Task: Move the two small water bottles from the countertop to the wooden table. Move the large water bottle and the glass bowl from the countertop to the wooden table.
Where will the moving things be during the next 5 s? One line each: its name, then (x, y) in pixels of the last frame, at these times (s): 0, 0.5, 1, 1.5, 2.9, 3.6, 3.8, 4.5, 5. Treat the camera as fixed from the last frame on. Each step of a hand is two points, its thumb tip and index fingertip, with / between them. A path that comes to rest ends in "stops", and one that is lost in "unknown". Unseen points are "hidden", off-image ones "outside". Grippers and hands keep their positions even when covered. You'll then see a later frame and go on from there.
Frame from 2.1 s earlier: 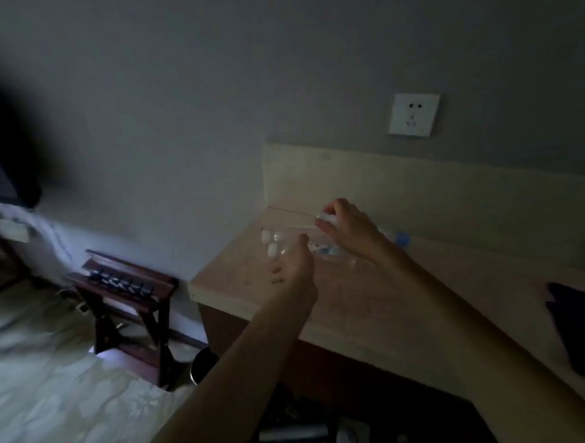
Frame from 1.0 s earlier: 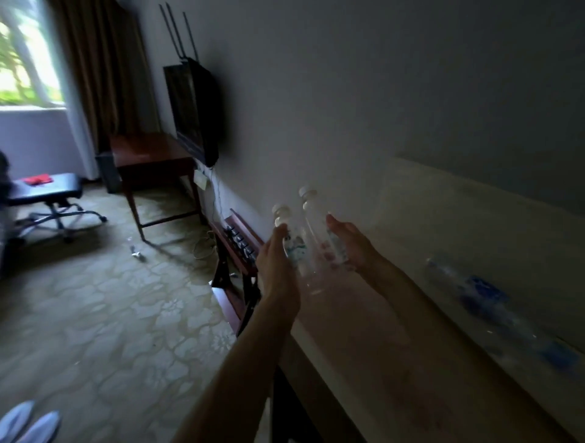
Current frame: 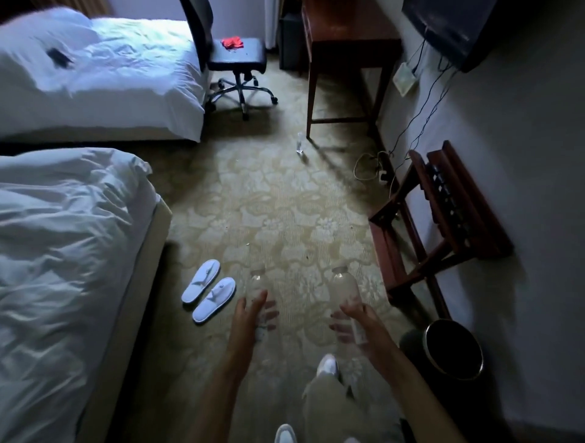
small clear water bottle with white cap: (262, 311) (247, 157) (226, 82) (254, 45) outside (335, 10) (336, 9) (336, 9) hidden
small clear water bottle with white cap: (348, 306) (311, 162) (275, 89) (289, 45) (336, 13) (336, 17) (337, 17) (337, 17) hidden
left hand: (269, 292)/(268, 289) (254, 144)/(252, 163) (230, 73)/(233, 84) (259, 39)/(259, 48) outside/(335, 1) (333, 15)/(339, 11) unknown
right hand: (335, 309)/(339, 307) (303, 151)/(304, 164) (267, 78)/(271, 94) (283, 32)/(286, 51) (330, 12)/(341, 14) (329, 17)/(340, 19) (325, 24)/(337, 26) (256, 53)/(257, 53) (247, 69)/(246, 69)

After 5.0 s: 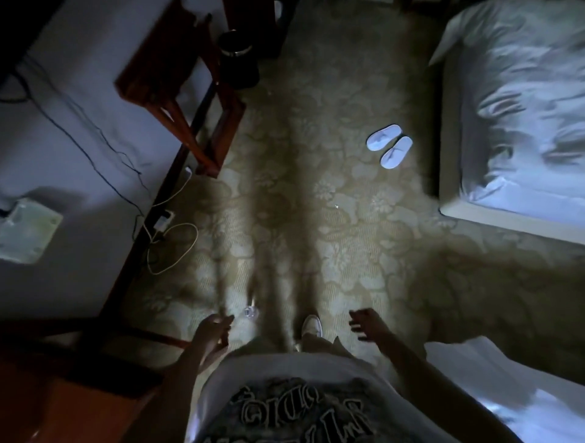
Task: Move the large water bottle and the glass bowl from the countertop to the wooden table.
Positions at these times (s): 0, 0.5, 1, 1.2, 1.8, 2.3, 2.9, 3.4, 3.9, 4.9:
left hand: (236, 323)/(230, 328) (266, 190)/(262, 197) (302, 67)/(299, 76) (292, 68)/(290, 80) outside outside outside outside outside outside
right hand: (351, 316)/(354, 321) (374, 216)/(374, 221) (383, 105)/(379, 115) (385, 37)/(380, 48) outside outside outside outside outside outside

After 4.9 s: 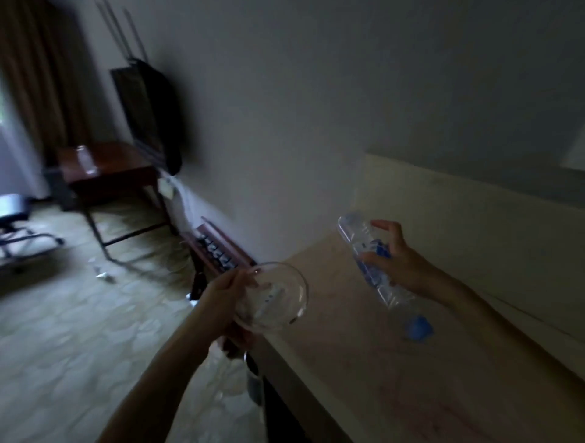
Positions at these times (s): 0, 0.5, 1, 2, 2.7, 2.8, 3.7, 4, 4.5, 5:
large water bottle with blue cap: (382, 274) (173, 282) (52, 337) (6, 222) (34, 174) (34, 167) (65, 158) (65, 154) (67, 156) (73, 160)
clear glass bowl: (271, 297) (47, 348) outside outside outside (0, 167) (69, 165) (74, 166) stops
left hand: (247, 273)/(256, 287) (22, 339)/(42, 349) outside outside outside outside (70, 161)/(70, 165) (76, 163)/(76, 166) stops
right hand: (358, 253)/(372, 223) (146, 266)/(155, 257) (35, 320)/(35, 331) outside (33, 167)/(32, 175) (36, 162)/(32, 168) (73, 158)/(69, 159) (70, 153)/(69, 159) (73, 157)/(72, 161) (76, 165)/(71, 165)

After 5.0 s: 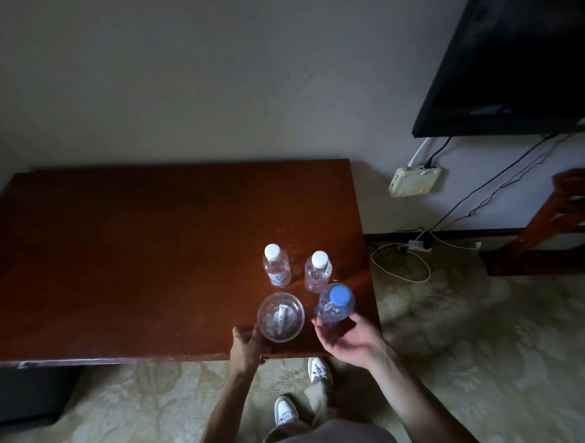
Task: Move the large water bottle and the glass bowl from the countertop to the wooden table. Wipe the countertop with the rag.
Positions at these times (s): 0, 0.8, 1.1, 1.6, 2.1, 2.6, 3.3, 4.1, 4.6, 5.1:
left hand: (260, 322)/(253, 331) (336, 404)/(331, 421) (399, 425)/(390, 442) (477, 420)/(461, 423) outside outside outside outside outside outside
right hand: (338, 308)/(316, 324) (415, 405)/(397, 414) outside outside outside outside outside outside outside outside

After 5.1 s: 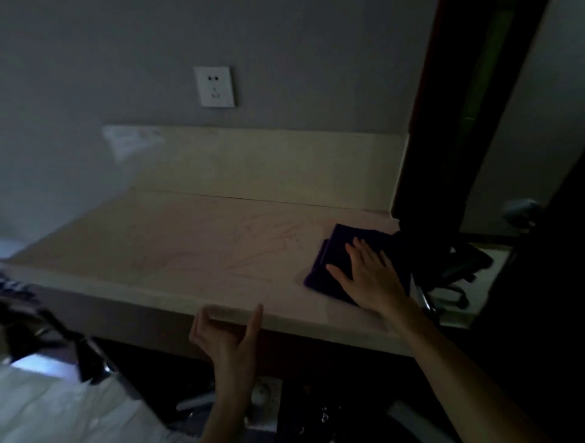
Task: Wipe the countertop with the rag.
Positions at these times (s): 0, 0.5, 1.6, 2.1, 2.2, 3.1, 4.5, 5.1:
folded dark purple rag: (355, 265) (352, 255) (367, 233) (240, 218) (247, 225) (234, 248) (113, 229) (209, 246)
left hand: (264, 306)/(225, 307) (264, 289)/(212, 295) (260, 288)/(196, 292) (263, 289)/(197, 289) (262, 289)/(196, 288) (209, 302)/(146, 278) (127, 286)/(101, 274) (104, 289)/(89, 272)
right hand: (330, 264)/(348, 242) (329, 267)/(329, 238) (354, 245)/(347, 221) (220, 230)/(224, 212) (227, 236)/(231, 216) (210, 261)/(215, 235) (84, 242)/(100, 222) (190, 265)/(190, 236)

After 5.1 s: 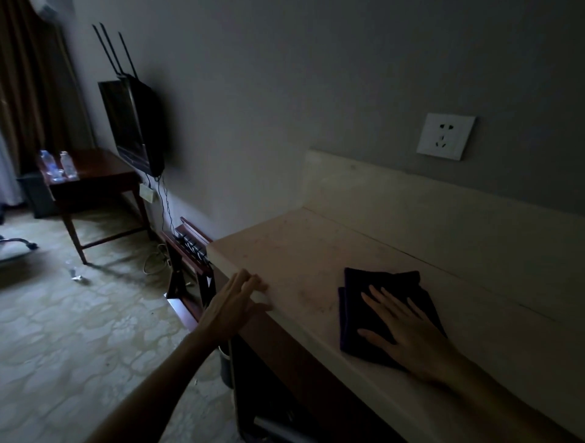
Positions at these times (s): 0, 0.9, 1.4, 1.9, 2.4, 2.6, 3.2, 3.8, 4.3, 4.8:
folded dark purple rag: (388, 315) (246, 233) (285, 247) (337, 296) (245, 236) (242, 242) (295, 217) (374, 261) (307, 225) (435, 283)
left hand: (270, 307)/(262, 283) (257, 290)/(260, 278) (251, 293)/(253, 280) (239, 277)/(233, 245) (217, 255)/(216, 224) (214, 260)/(221, 235) (233, 265)/(252, 246) (253, 283)/(281, 261) (254, 284)/(283, 260) (277, 300)/(292, 269)
right hand: (364, 330)/(364, 289) (219, 235)/(230, 222) (263, 255)/(270, 236) (307, 304)/(322, 274) (217, 233)/(238, 222) (218, 246)/(238, 229) (273, 213)/(293, 207) (347, 254)/(373, 248) (285, 223)/(301, 215) (406, 280)/(422, 266)

